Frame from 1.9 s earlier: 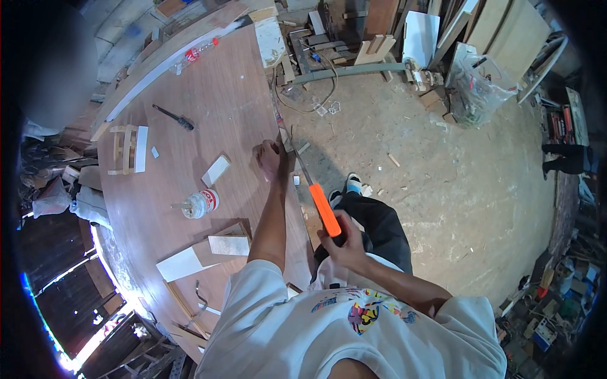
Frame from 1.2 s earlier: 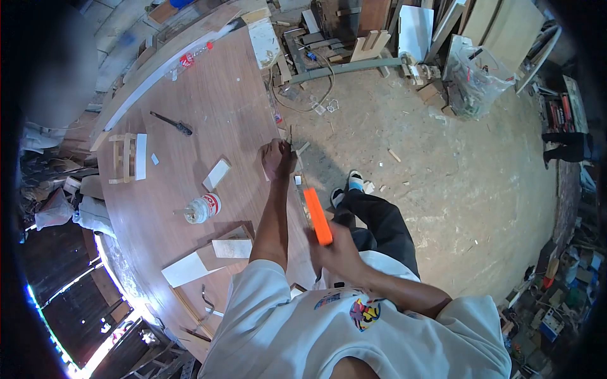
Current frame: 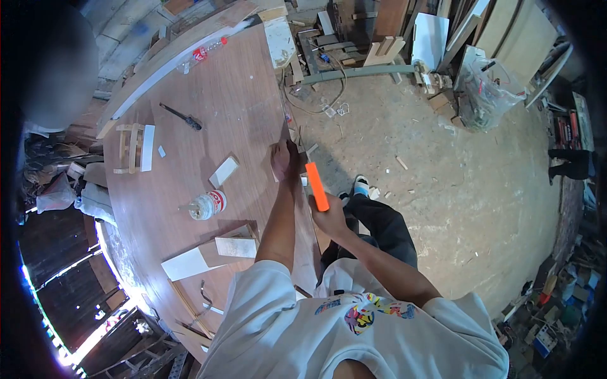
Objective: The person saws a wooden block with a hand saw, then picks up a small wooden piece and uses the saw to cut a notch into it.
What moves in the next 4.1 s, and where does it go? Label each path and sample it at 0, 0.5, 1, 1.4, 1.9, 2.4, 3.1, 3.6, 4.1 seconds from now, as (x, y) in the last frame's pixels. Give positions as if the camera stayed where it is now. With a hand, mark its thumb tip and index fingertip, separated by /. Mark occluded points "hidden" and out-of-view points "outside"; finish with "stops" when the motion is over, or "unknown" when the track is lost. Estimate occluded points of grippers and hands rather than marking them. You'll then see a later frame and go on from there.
hand saw with orange handle: (310, 164) (317, 187) (318, 166) (317, 177) (311, 183) (315, 197) (321, 180) (317, 189) (309, 159)
right hand: (310, 202)/(315, 208) (317, 227)/(319, 229) (312, 199)/(317, 206) (314, 211)/(319, 217) (306, 226)/(311, 233) (310, 250)/(315, 255) (319, 222)/(322, 226) (312, 232)/(318, 237) (310, 196)/(315, 202)

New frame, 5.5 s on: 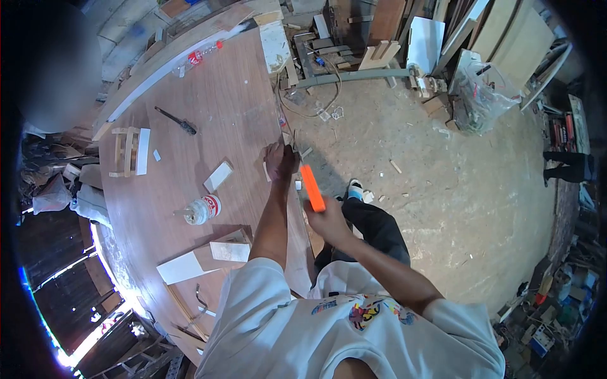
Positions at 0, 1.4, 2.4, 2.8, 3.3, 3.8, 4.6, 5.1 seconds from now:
hand saw with orange handle: (304, 167) (311, 177) (356, 172) (351, 177) (351, 180) (353, 183) (363, 191) (351, 217)
flat wooden block with white face: (281, 168) (280, 167) (289, 166) (289, 170) (289, 170) (290, 166) (312, 217) (323, 253)
left hand: (287, 149)/(285, 149) (286, 146)/(284, 149) (284, 149)/(282, 154) (293, 154)/(288, 153) (294, 155)/(293, 153) (295, 166)/(292, 155) (322, 214)/(312, 195) (323, 241)/(318, 225)
right hand: (305, 200)/(309, 206) (311, 212)/(316, 221) (352, 207)/(354, 213) (350, 210)/(352, 218) (350, 211)/(350, 219) (351, 215)/(353, 222) (358, 228)/(359, 224) (350, 254)/(350, 244)

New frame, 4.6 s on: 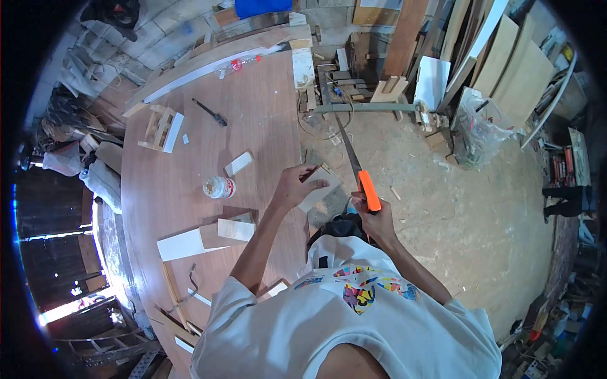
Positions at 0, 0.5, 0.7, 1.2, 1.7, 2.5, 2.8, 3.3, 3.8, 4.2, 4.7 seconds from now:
hand saw with orange handle: (360, 171) (349, 183) (351, 186) (352, 187) (356, 188) (361, 187) (362, 195) (348, 190) (325, 177) stops
flat wooden block with white face: (318, 188) (324, 214) (322, 221) (324, 221) (330, 217) (339, 213) (313, 193) (299, 178) (303, 175) (299, 173) (298, 173)
left hand: (327, 184)/(320, 171) (325, 200)/(322, 191) (317, 206)/(321, 202) (321, 205)/(324, 198) (335, 210)/(331, 189) (344, 209)/(340, 193) (314, 187)/(315, 179) (300, 169)/(303, 168) (308, 161)/(306, 159) (303, 153)/(300, 152) (305, 157)/(302, 161)
right hand: (355, 201)/(355, 200) (346, 214)/(347, 211) (345, 216)/(348, 214) (348, 216)/(351, 216) (352, 209)/(354, 212) (359, 208)/(359, 210) (356, 216)/(360, 209) (347, 223)/(353, 213) (329, 223)/(330, 210) (327, 223)/(327, 211) (321, 221)/(322, 209)

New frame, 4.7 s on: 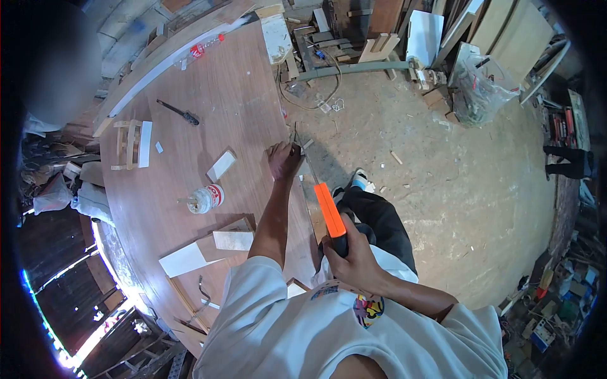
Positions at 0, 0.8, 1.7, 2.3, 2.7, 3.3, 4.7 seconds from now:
hand saw with orange handle: (321, 188) (308, 170) (301, 148) (313, 172) (307, 158) (306, 153) (306, 158)
right hand: (327, 247)/(327, 234) (309, 215)/(313, 206) (299, 185)/(306, 178) (314, 215)/(320, 209) (306, 192)/(313, 190) stops

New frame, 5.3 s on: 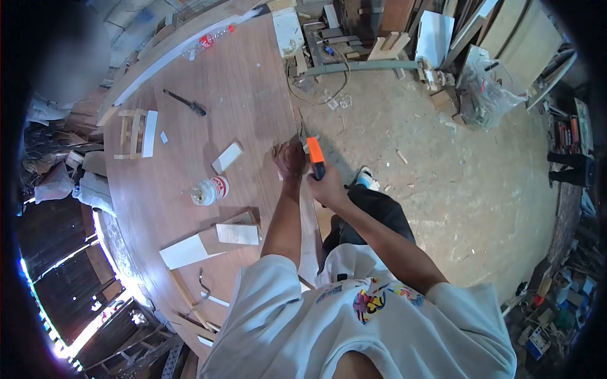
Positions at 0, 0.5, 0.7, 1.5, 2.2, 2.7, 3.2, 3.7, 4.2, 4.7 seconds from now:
hand saw with orange handle: (312, 143) (308, 143) (319, 158) (313, 159) (309, 148) (312, 145) (314, 144) (311, 137) (310, 135) (318, 130)
right hand: (309, 174)/(314, 172) (302, 170)/(308, 168) (319, 199)/(326, 195) (311, 197)/(317, 194) (308, 180)/(312, 177) (312, 172)/(315, 172) (314, 166)/(316, 162) (304, 153)/(309, 146) (306, 146)/(306, 145) (315, 144)/(320, 140)

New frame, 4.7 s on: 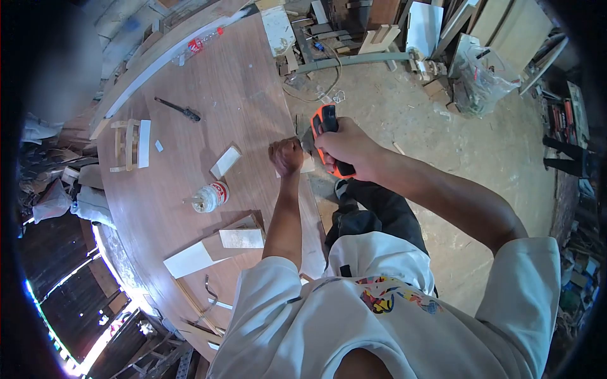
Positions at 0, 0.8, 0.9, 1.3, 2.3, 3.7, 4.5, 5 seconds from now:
hand saw with orange handle: (320, 131) (309, 138) (309, 138) (309, 167) (427, 163) (406, 164) (401, 171) (395, 170)
flat wooden block with white face: (294, 166) (291, 166) (290, 166) (290, 166) (291, 164) (322, 197) (333, 222) (333, 216)
left hand: (293, 139)/(294, 145) (296, 140)/(296, 146) (292, 140)/(293, 147) (292, 143)/(291, 148) (293, 153)/(288, 151) (310, 231)/(317, 161) (330, 256)/(318, 190) (332, 246)/(315, 184)
right hand: (317, 145)/(322, 140) (308, 153)/(311, 155) (309, 162)/(312, 163) (309, 208)/(313, 207) (413, 203)/(416, 208) (402, 197)/(404, 202) (399, 204)/(400, 209) (393, 208)/(393, 212)

